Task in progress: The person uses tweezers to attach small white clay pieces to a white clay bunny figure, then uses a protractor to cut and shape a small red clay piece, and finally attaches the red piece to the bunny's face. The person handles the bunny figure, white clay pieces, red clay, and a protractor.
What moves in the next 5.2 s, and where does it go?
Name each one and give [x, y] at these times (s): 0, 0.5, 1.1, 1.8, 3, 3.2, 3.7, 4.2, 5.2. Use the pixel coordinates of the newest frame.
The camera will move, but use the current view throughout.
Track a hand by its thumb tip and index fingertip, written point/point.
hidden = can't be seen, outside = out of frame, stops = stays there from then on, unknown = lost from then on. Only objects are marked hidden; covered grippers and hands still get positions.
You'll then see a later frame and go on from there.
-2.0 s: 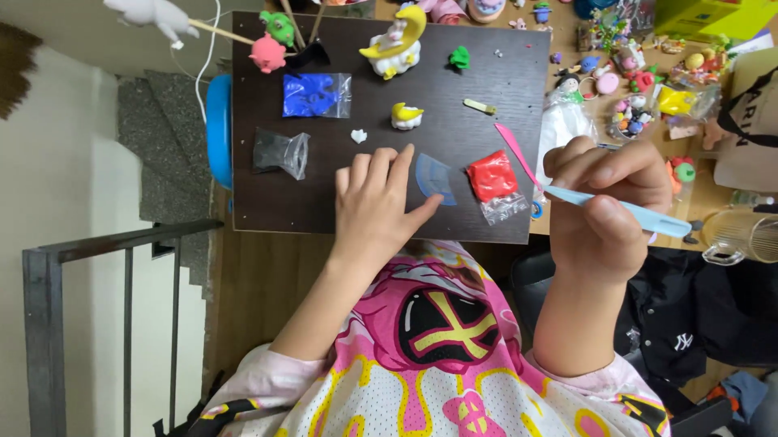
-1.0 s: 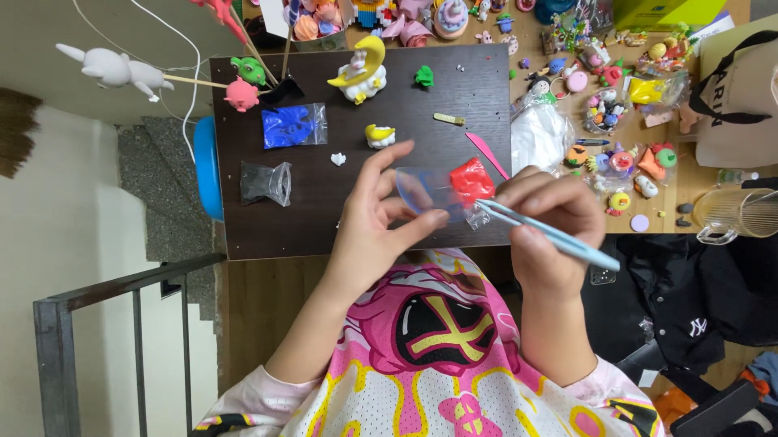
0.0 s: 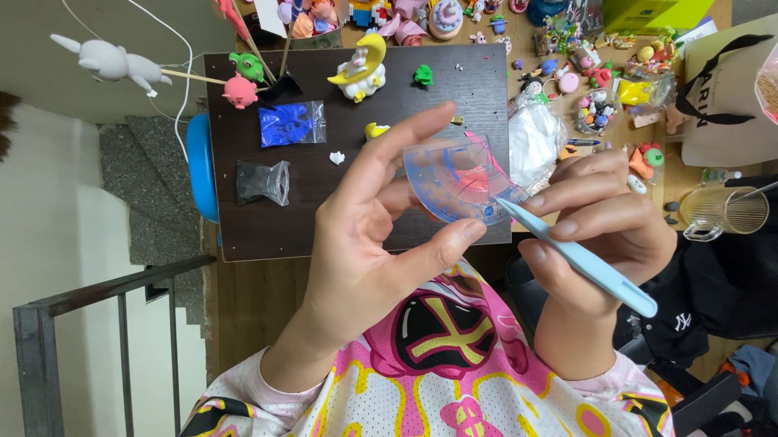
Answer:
light blue plastic tweezers: [576, 256] [591, 252] [595, 268] [596, 271] [593, 270] [596, 269] [595, 269] [604, 275] [643, 286]
clear blue protractor piece: [457, 180] [461, 170] [467, 182] [474, 187] [473, 191] [476, 190] [478, 192] [477, 190] [420, 179]
left hand: [478, 232]/[445, 120] [487, 221]/[448, 124] [491, 230]/[455, 143] [494, 234]/[459, 149] [495, 235]/[457, 155] [497, 236]/[461, 155] [498, 239]/[465, 156] [497, 237]/[463, 152] [424, 197]/[414, 157]
right hand: [529, 237]/[566, 231] [558, 235]/[569, 224] [551, 243]/[571, 238] [555, 249]/[575, 244] [552, 240]/[564, 241] [556, 236]/[563, 238] [551, 238]/[562, 240] [561, 259]/[577, 250] [609, 303]/[653, 275]

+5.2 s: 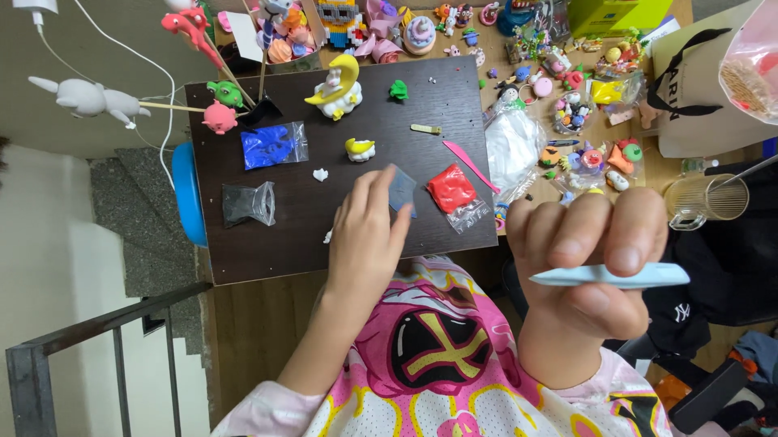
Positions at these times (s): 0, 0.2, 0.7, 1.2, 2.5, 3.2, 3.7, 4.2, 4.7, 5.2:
light blue plastic tweezers: [610, 277] [589, 274] [548, 225] [536, 213] [534, 216] [558, 249] [554, 243] stops
clear blue protractor piece: [401, 191] [410, 217] stops
left hand: [407, 208]/[394, 170] [446, 254]/[440, 227] [473, 213]/[475, 207] [468, 200]/[470, 201] [474, 204]/[481, 207] [472, 205]/[477, 213] [476, 203]/[476, 206] [473, 202]/[474, 206] [474, 204]/[475, 207] [475, 210]/[476, 213]
right hand: [581, 296]/[618, 265] [565, 294]/[600, 262] [528, 232]/[551, 212] [519, 220]/[537, 202] [533, 225]/[542, 203] [532, 248]/[566, 236] [529, 240]/[563, 231] [529, 237]/[557, 230] [531, 237]/[558, 229] [539, 238]/[558, 231]

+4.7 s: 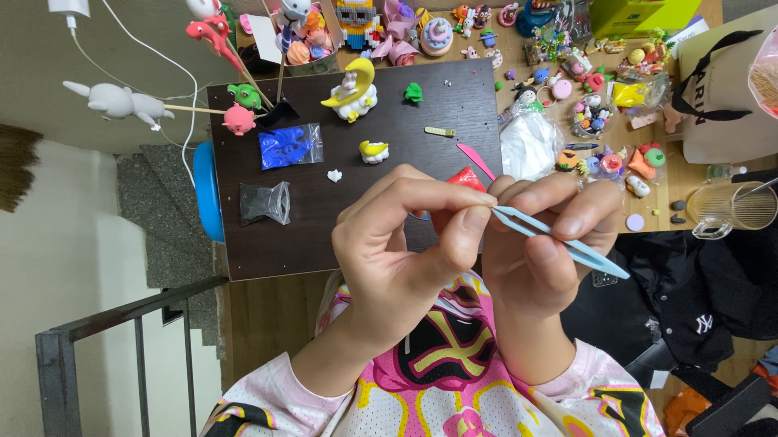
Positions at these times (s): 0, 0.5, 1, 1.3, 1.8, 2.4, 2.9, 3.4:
light blue plastic tweezers: [560, 240] [564, 242] [572, 237] [562, 224] [549, 207] [519, 210] [457, 244] [354, 271]
tiny white clay bunny: hidden hidden hidden [341, 235] [341, 235] [339, 235] [342, 187] [259, 190]
left hand: [479, 205]/[481, 208] [480, 211]/[482, 214] [428, 186]/[449, 186] [426, 201]/[425, 202] [426, 222]/[422, 207] [342, 236]/[336, 236] [329, 200]/[352, 186] [239, 197]/[282, 213]
right hand: [538, 239]/[566, 232] [546, 241]/[566, 234] [553, 239]/[576, 227] [547, 228]/[561, 213] [535, 210]/[544, 196] [502, 214]/[512, 192] [436, 246]/[468, 229] [334, 266]/[374, 254]

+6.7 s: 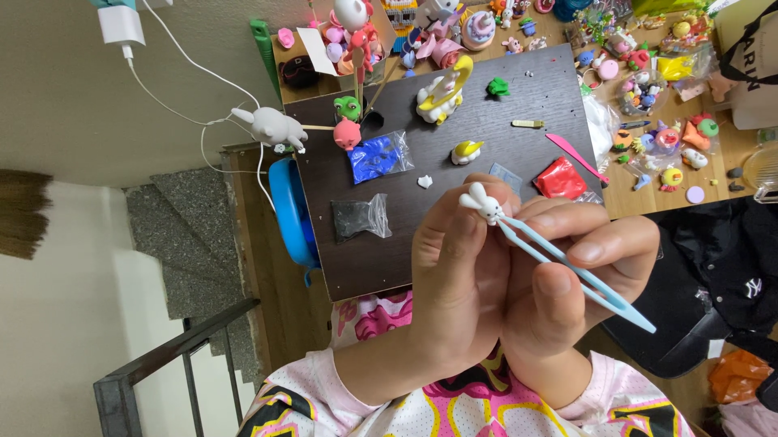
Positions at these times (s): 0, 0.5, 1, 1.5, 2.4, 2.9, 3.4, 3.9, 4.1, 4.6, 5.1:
light blue plastic tweezers: [575, 273] [578, 272] [637, 268] [631, 277] [623, 260] [619, 260] [609, 291] [581, 287] stops
tiny white clay bunny: [484, 205] [486, 203] [492, 204] [521, 210] [513, 199] [516, 199] [504, 188] [512, 195] stops
left hand: [475, 212]/[499, 229] [479, 207]/[505, 226] [483, 211]/[505, 223] [508, 222]/[524, 212] [500, 211]/[519, 204] [501, 208]/[521, 198] [493, 194]/[511, 215] [492, 198]/[511, 225] stops
right hand: [557, 270]/[586, 255] [558, 269]/[588, 257] [683, 307]/[642, 244] [616, 325]/[614, 270] [615, 305]/[606, 253] [611, 308]/[604, 253] [618, 310]/[605, 272] [576, 293]/[577, 275] stops

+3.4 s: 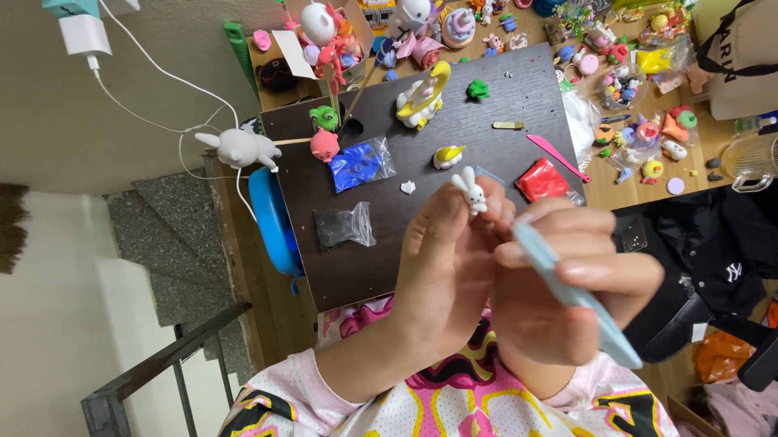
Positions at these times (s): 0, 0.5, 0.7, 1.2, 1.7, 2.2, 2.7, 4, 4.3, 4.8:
light blue plastic tweezers: [574, 295] [547, 292] [546, 290] [546, 289] [546, 289] [549, 291] [549, 292] [548, 292] [547, 290] [571, 274]
tiny white clay bunny: [470, 193] [479, 200] [479, 200] [480, 199] [481, 198] [482, 199] [486, 202] [483, 201] [483, 200] [484, 194]
right hand: [582, 315]/[571, 275] [541, 300]/[544, 279] [541, 298]/[543, 276] [539, 296]/[542, 275] [538, 296]/[543, 275] [545, 301]/[546, 279] [543, 302]/[545, 280] [541, 302]/[544, 281] [542, 296]/[545, 277] [563, 323]/[550, 261]

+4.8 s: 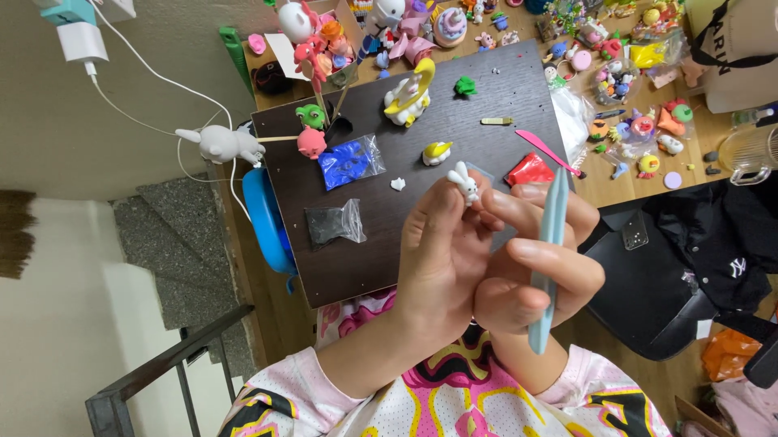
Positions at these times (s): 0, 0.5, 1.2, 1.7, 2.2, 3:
light blue plastic tweezers: [548, 261] [555, 266] [482, 228] [483, 227] [463, 232] [456, 198]
tiny white clay bunny: [464, 185] [472, 193] [444, 237] [435, 239] [430, 234] [427, 202]
left hand: [450, 193]/[470, 199] [460, 205]/[480, 199] [434, 244]/[445, 254] [437, 254]/[437, 242] [429, 248]/[432, 241] [399, 254]/[405, 237]
right hand: [539, 309]/[529, 249] [545, 310]/[534, 253] [437, 245]/[446, 221] [452, 236]/[454, 217] [433, 246]/[437, 232] [431, 217]/[436, 197]

